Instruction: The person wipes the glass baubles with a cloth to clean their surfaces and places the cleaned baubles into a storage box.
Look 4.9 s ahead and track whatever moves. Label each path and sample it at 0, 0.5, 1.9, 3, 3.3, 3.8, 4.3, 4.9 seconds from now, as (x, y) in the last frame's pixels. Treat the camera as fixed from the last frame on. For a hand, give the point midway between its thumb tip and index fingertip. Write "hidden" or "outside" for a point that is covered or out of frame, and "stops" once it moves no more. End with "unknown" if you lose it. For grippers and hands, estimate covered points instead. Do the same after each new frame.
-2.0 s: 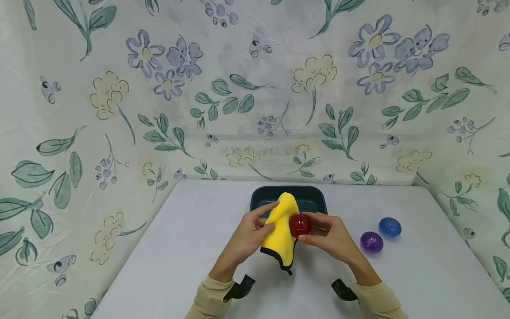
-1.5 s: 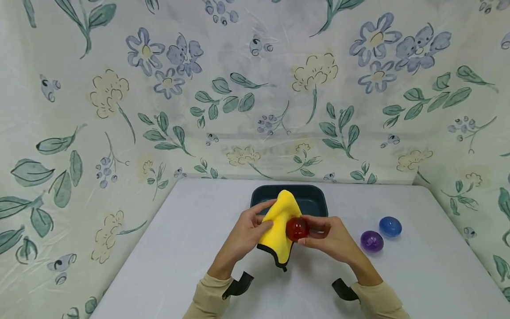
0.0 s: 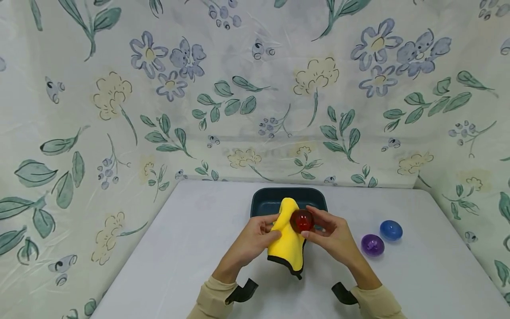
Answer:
red glass bauble: (301, 221) (303, 225) (299, 226) (305, 228) (306, 229) (304, 233) (299, 236) (301, 225)
right hand: (291, 218) (290, 223) (287, 224) (292, 226) (291, 228) (291, 232) (286, 234) (290, 223)

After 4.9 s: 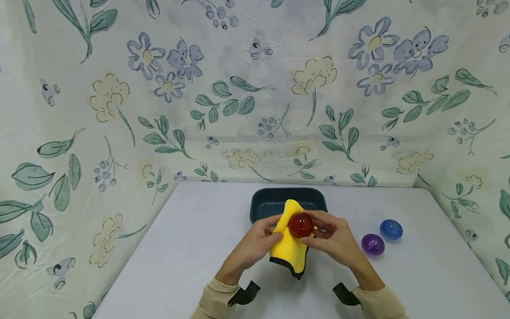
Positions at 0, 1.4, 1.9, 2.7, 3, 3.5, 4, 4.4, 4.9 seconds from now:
yellow cloth with black trim: (288, 240) (287, 234) (286, 233) (289, 237) (289, 237) (288, 235) (287, 232) stops
red glass bauble: (300, 225) (307, 229) (303, 234) (302, 225) (304, 223) (306, 225) (306, 226) (302, 233) (299, 235)

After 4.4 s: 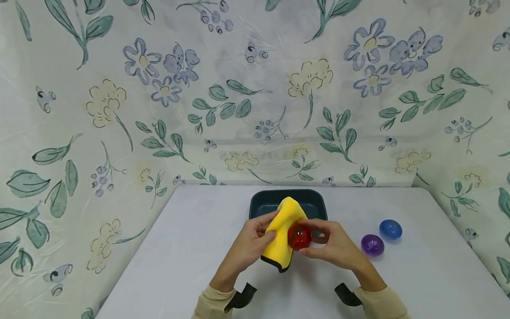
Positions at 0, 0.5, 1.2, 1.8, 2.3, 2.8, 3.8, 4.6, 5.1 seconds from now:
red glass bauble: (299, 237) (295, 239) (298, 230) (301, 228) (302, 232) (297, 241) (300, 228) (305, 229) (303, 232)

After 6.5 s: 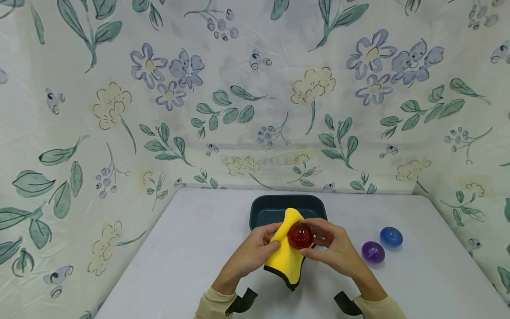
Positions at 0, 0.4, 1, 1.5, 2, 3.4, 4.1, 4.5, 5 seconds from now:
red glass bauble: (300, 236) (303, 233) (306, 235) (307, 240) (301, 246) (308, 233) (307, 239) (301, 246) (300, 247)
right hand: (288, 234) (291, 231) (292, 233) (291, 238) (286, 242) (293, 230) (291, 238) (286, 243) (284, 244)

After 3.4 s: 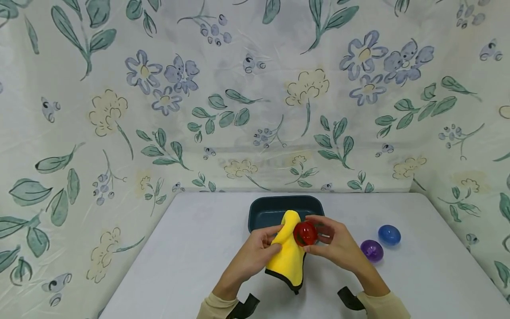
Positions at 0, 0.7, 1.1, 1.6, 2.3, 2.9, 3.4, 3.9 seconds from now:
yellow cloth with black trim: (288, 252) (283, 246) (282, 242) (281, 245) (286, 252) (289, 252) (286, 247) (285, 245)
red glass bauble: (305, 234) (304, 240) (299, 247) (297, 248) (299, 235) (305, 231) (305, 233) (304, 236)
right hand: (291, 231) (289, 239) (283, 245) (282, 245) (286, 233) (291, 229) (291, 231) (290, 234)

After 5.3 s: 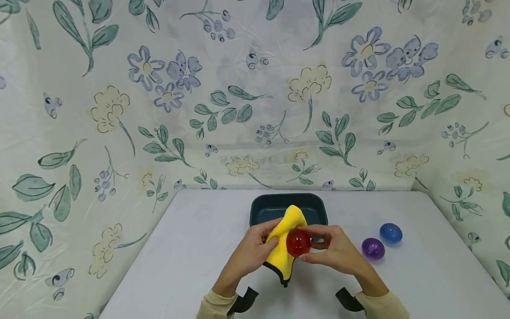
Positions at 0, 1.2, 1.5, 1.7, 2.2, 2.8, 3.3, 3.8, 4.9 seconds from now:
yellow cloth with black trim: (282, 244) (283, 257) (280, 258) (273, 260) (253, 269) (244, 274) (240, 278) (238, 281) (238, 282)
red glass bauble: (298, 243) (298, 234) (300, 230) (301, 222) (295, 206) (284, 200) (280, 202) (276, 209) (268, 220)
left hand: (271, 226) (265, 236) (259, 238) (251, 241) (228, 251) (216, 257) (211, 262) (207, 265) (206, 265)
right hand: (284, 239) (285, 234) (287, 229) (289, 222) (283, 207) (273, 200) (269, 201) (264, 207) (255, 218)

